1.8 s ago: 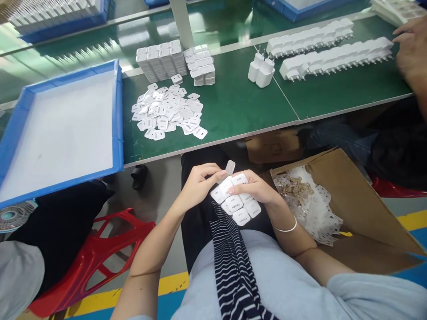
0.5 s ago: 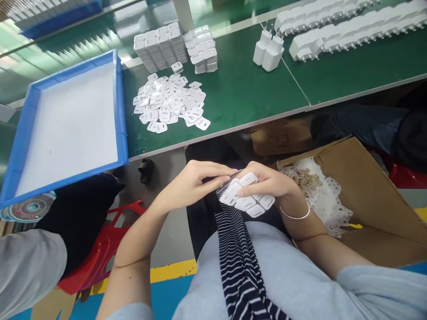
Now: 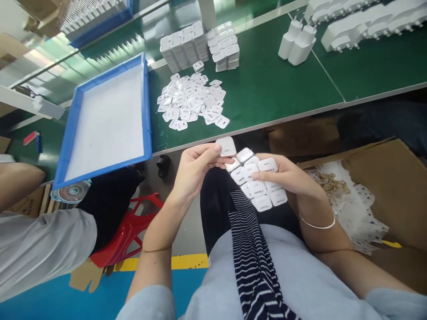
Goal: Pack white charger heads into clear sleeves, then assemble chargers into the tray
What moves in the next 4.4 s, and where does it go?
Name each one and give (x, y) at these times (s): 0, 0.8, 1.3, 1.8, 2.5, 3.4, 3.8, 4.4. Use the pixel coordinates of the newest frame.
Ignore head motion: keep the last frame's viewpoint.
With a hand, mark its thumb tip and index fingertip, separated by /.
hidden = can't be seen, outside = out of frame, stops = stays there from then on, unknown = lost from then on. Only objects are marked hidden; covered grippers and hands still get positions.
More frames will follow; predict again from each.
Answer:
clear sheet of white labels: (266, 180) (263, 69) stops
clear sheet of white labels: (250, 184) (253, 92) stops
small white square label: (225, 147) (230, 151) (244, 162) (245, 162) (246, 159) (247, 158) (246, 164) (239, 157)
left hand: (222, 145)/(227, 152) (224, 160)/(227, 149) (239, 178)/(241, 165) (238, 183)/(249, 175) (238, 180)/(256, 174) (239, 177)/(252, 171) (243, 176)/(248, 166) (236, 152)/(237, 154)
right hand: (252, 179)/(248, 170) (261, 109)/(259, 110) (247, 170)/(247, 174) (248, 171)/(249, 176) (249, 167)/(255, 176) (249, 165)/(255, 172) (244, 170)/(249, 175) (252, 168)/(256, 170)

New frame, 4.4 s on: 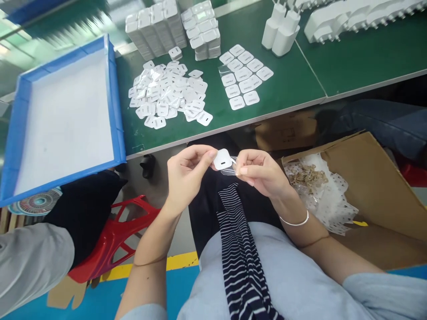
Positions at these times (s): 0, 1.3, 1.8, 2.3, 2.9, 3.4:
clear sheet of white labels: (247, 64) (247, 64) (247, 64) (247, 64) (265, 80) (258, 63)

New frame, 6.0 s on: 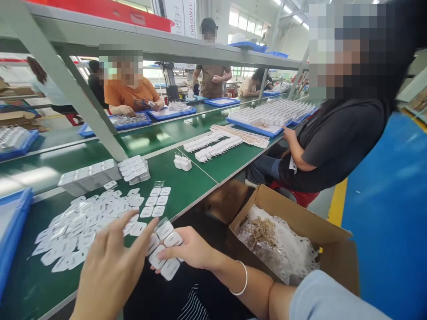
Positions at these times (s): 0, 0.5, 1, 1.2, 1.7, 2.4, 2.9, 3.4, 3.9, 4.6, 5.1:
clear sheet of white labels: (165, 249) (167, 261) (174, 260) (171, 259) (178, 261) (143, 269) (151, 285) (150, 289) (154, 278) (156, 276) (161, 269)
small white square label: hidden hidden (157, 259) (152, 255) (108, 216) hidden hidden hidden hidden hidden hidden
left hand: (149, 237)/(155, 220) (167, 252)/(168, 253) (166, 243)/(176, 237) (152, 236)/(157, 244) (110, 213)/(103, 222) (148, 285)/(134, 256) (153, 291)/(155, 267) (137, 272)/(142, 281) (88, 230)/(87, 225) (148, 269)/(150, 279) (110, 231)/(83, 224)
right hand: (155, 260)/(153, 251) (154, 272)/(156, 265) (160, 276)/(161, 273) (163, 276)/(164, 269) (168, 269)/(173, 258) (137, 286)/(141, 271) (137, 304)/(140, 307) (135, 307)/(134, 312) (142, 289)/(142, 283) (141, 281)/(141, 278) unknown

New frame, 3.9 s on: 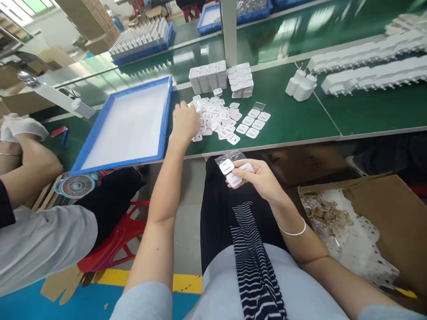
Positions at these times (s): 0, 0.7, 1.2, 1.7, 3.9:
left hand: (196, 114)/(195, 110) (237, 161)/(233, 169) (210, 122)/(195, 107) (237, 172)/(235, 161) (217, 87)/(218, 78)

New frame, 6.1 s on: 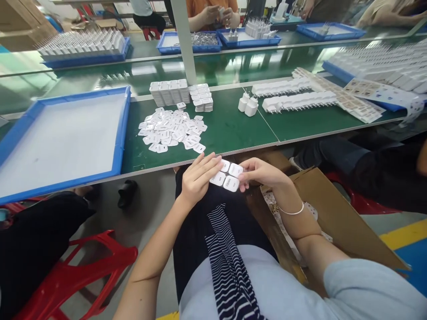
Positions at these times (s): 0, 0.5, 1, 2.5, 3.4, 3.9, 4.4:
clear sheet of white labels: (225, 174) (223, 195) (213, 194) (230, 167) (223, 170) (222, 188) (222, 174)
left hand: (211, 173)/(225, 165) (220, 195)/(224, 182) (203, 184)/(211, 189) (160, 121)/(165, 119) (220, 180)/(225, 162) (225, 177)/(221, 188) (174, 126)/(168, 116)
right hand: (236, 181)/(235, 183) (214, 195)/(216, 201) (212, 198)/(218, 204) (235, 169)/(236, 174) (224, 179)/(221, 174) (223, 184)/(219, 181) (228, 179)/(224, 172)

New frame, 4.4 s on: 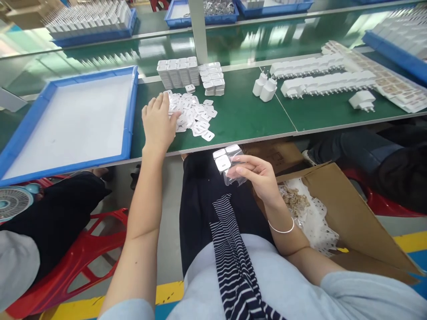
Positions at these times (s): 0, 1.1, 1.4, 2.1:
clear sheet of white labels: (230, 164) (234, 165) (237, 172) (234, 172)
left hand: (181, 109)/(175, 98) (196, 116)/(185, 98) (235, 161)/(239, 149) (236, 174)/(239, 161)
right hand: (236, 169)/(233, 161) (238, 165)/(235, 156) (237, 170)/(234, 156) (231, 171)/(229, 169)

